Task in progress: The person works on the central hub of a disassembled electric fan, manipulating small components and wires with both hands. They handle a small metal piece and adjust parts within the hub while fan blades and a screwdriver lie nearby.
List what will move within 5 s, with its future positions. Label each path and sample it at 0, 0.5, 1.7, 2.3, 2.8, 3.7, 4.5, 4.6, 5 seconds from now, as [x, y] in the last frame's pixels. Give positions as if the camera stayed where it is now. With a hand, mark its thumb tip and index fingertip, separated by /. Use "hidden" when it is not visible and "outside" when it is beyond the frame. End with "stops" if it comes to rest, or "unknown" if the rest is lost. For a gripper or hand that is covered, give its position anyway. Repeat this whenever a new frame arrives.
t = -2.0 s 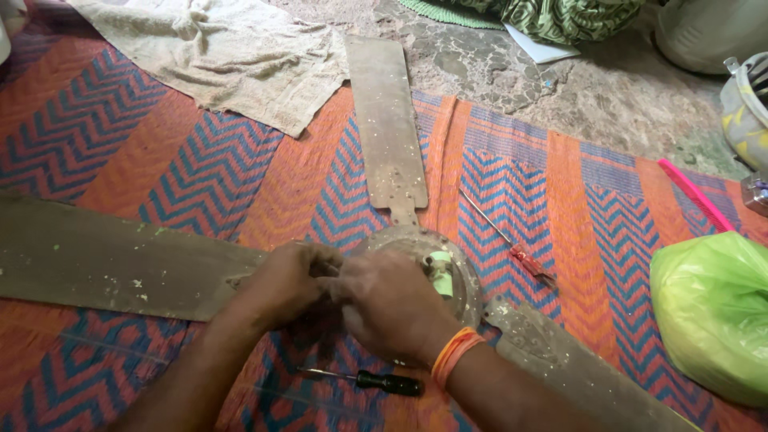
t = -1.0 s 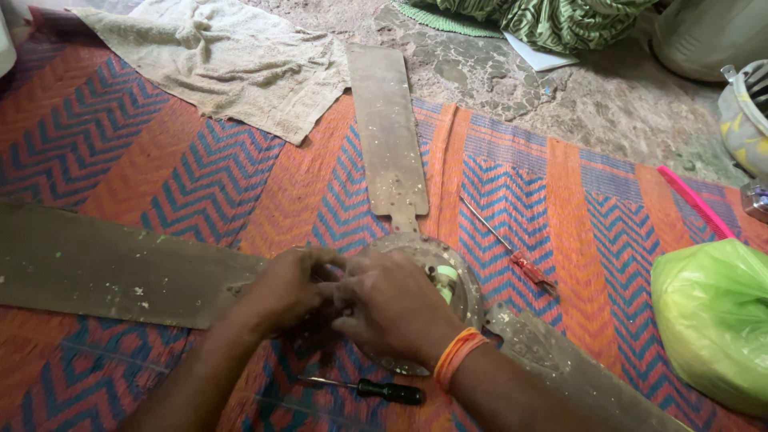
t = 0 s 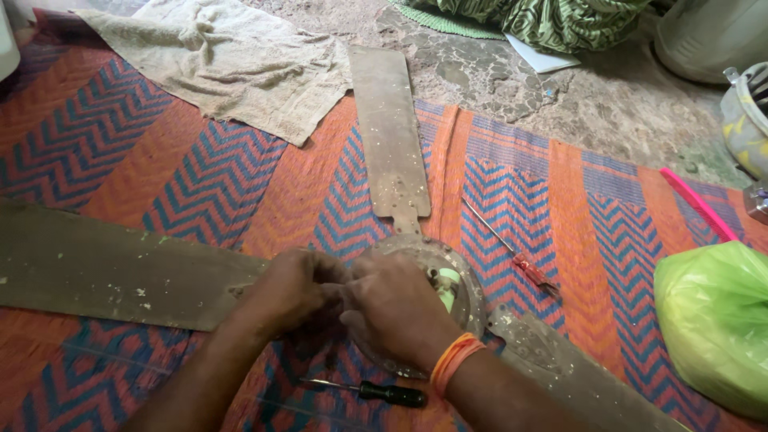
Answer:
left hand: [348, 294]/[344, 296] [343, 295]/[340, 290] [348, 294]/[345, 287] [342, 293]/[348, 281] [342, 294]/[351, 279] [347, 292]/[347, 274] [340, 296]/[347, 282] stops
right hand: [347, 320]/[353, 307] [352, 315]/[354, 311] [354, 315]/[329, 294] [334, 329]/[331, 293] [338, 328]/[346, 313] [344, 317]/[338, 311] [336, 320]/[349, 307] [348, 311]/[349, 306] [334, 325]/[348, 310]

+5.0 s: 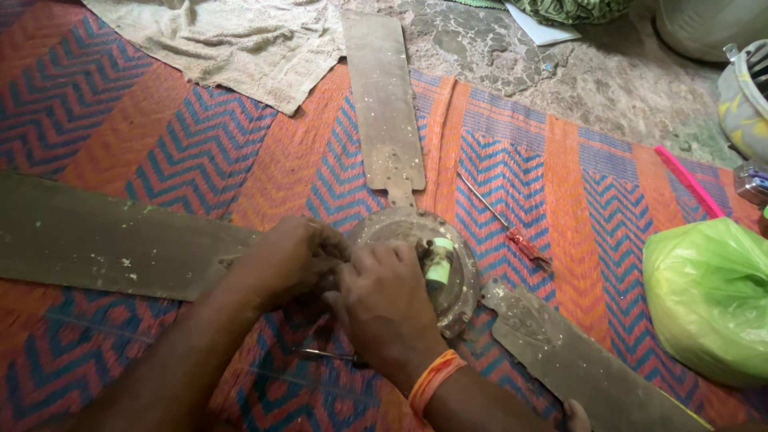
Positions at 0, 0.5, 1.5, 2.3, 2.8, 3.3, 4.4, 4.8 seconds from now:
small metal screw: hidden hidden hidden hidden hidden hidden [347, 244] [360, 221]
left hand: [335, 270]/[344, 257] [339, 269]/[346, 256] [338, 270]/[342, 256] [336, 268]/[342, 252] [338, 266]/[341, 253] [338, 256]/[337, 255] [343, 246]/[344, 251] [352, 222]/[359, 223]
right hand: [330, 299]/[344, 283] [331, 296]/[334, 288] [338, 299]/[326, 297] [334, 298]/[324, 293] [337, 302]/[319, 294] [336, 297]/[324, 291] [323, 371]/[310, 366] [367, 241]/[363, 217]

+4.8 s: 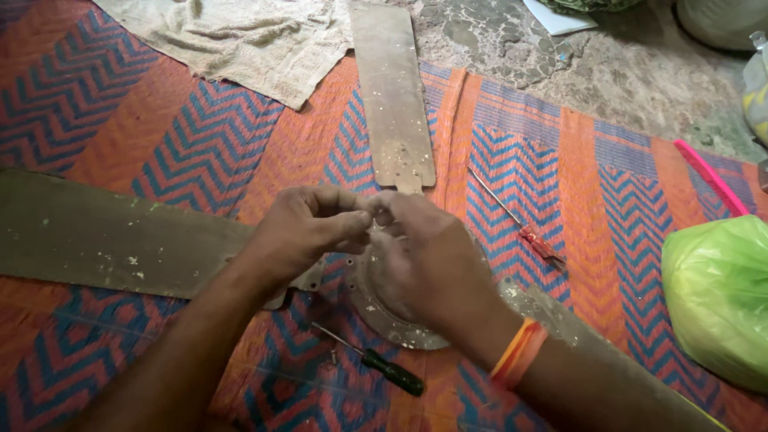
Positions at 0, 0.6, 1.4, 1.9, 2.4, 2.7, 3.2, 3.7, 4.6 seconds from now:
small metal screw: [371, 217] [379, 220] [381, 219] [381, 218] [378, 210] [371, 211] [372, 211] [369, 213] [377, 199]
left hand: [363, 218]/[369, 220] [372, 227]/[371, 221] [360, 220]/[363, 217] [364, 222]/[370, 223] [362, 218]/[367, 213] [355, 210]/[361, 209] [356, 212]/[363, 203] [351, 205]/[364, 200] [340, 200]/[347, 192]
right hand: [379, 238]/[374, 214] [387, 221]/[377, 222] [386, 225]/[373, 212] [388, 218]/[383, 210] [385, 213]/[379, 201] [367, 225]/[363, 203] [383, 218]/[377, 212] [384, 222]/[375, 209] [388, 207]/[380, 197]

